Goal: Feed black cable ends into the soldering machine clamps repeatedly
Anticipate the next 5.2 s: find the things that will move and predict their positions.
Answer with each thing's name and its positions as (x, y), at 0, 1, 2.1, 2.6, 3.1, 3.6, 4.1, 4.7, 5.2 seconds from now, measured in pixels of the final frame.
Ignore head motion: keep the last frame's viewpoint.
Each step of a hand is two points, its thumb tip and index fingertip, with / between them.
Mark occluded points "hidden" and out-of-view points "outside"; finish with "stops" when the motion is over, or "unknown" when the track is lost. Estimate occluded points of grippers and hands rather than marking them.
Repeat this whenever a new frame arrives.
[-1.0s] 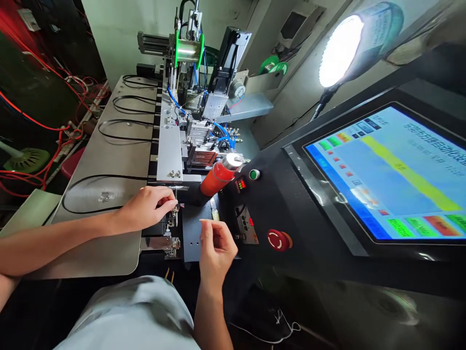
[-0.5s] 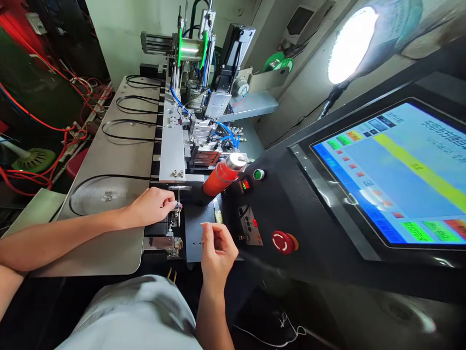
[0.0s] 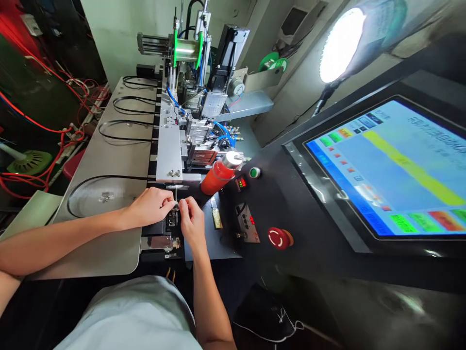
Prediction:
black cable: (68, 199) (53, 183) (59, 194) (65, 192) (77, 168) stops
black cable: hidden hidden hidden hidden hidden (8, 248) (58, 197) (54, 201) (44, 212)
left hand: (172, 202)/(168, 209) (163, 206)/(169, 208) (155, 202)/(151, 208) (150, 205)/(150, 202) (67, 186)/(61, 187) (77, 146)/(84, 151) (185, 221)/(179, 227) (177, 230)/(177, 236) (180, 217)/(177, 225)
right hand: (181, 200)/(182, 212) (181, 198)/(181, 211) (226, 231)/(221, 222) (226, 246)/(226, 238) unknown

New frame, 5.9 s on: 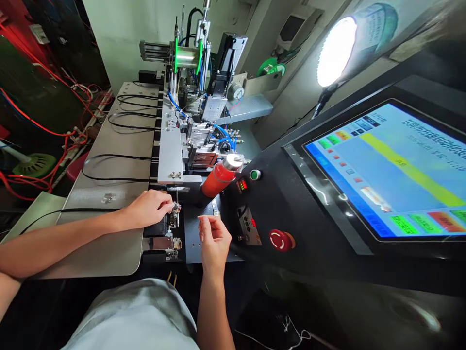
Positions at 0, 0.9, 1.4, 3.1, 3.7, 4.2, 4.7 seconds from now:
black cable: (55, 211) (59, 209) (62, 206) (67, 176) (91, 147) stops
left hand: (172, 205)/(166, 214) (172, 205)/(173, 205) (168, 208)/(174, 209) (75, 175)/(63, 194) unknown
right hand: (203, 215)/(197, 221) (183, 201)/(184, 214) (186, 202)/(186, 215) (227, 245)/(220, 237) (216, 240)/(210, 231) (211, 234)/(207, 226) (184, 233)/(188, 244)

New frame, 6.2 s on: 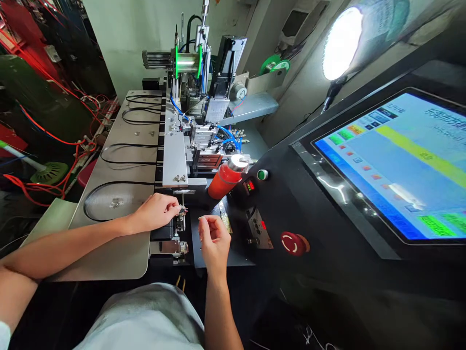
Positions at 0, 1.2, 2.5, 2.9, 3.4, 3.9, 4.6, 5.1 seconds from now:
black cable: (84, 204) (85, 204) (72, 189) (72, 188) (73, 196) stops
left hand: (180, 207)/(175, 216) (179, 207)/(175, 216) (174, 211)/(179, 213) (174, 212)/(177, 214) (167, 209)/(166, 210) (167, 210)/(166, 210) (170, 210)/(178, 208) (166, 209)/(183, 212)
right hand: (202, 218)/(199, 224) (195, 214)/(188, 216) (188, 203)/(190, 216) (188, 203)/(190, 216) (195, 217)/(184, 209) (191, 212)/(190, 216) (190, 209)/(188, 216) (185, 210)/(189, 217)

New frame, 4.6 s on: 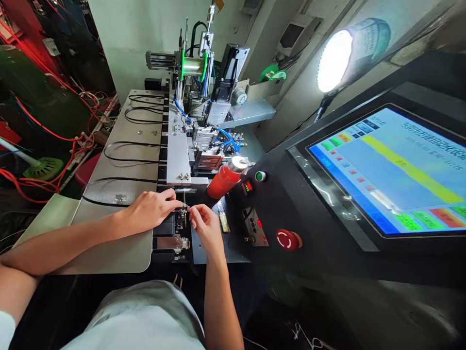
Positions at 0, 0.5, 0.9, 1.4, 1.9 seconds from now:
left hand: (172, 207)/(180, 206) (168, 206)/(184, 210) (172, 209)/(184, 211) (165, 204)/(161, 206) (165, 205)/(160, 208)
right hand: (191, 207)/(189, 214) (187, 207)/(191, 214) (190, 207)/(192, 213) (189, 201)/(192, 213) (223, 226)/(222, 241)

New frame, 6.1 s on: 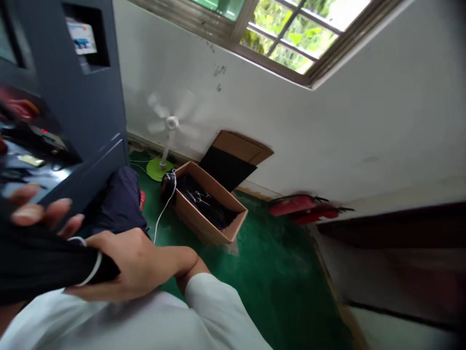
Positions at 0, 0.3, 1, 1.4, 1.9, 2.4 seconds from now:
bundle of black cables: (36, 261) hidden outside hidden hidden hidden
white tie string: (95, 264) outside (20, 281) (61, 266) outside outside
right hand: (69, 288)/(75, 238) (68, 290)/(56, 285) (17, 298)/(52, 275) (95, 240)/(116, 235) (65, 269)/(77, 270) outside

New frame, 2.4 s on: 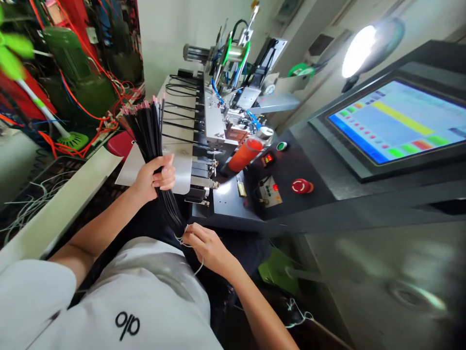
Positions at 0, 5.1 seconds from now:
bundle of black cables: (159, 173) (69, 207)
left hand: (174, 153)/(161, 173) (124, 157)/(119, 158)

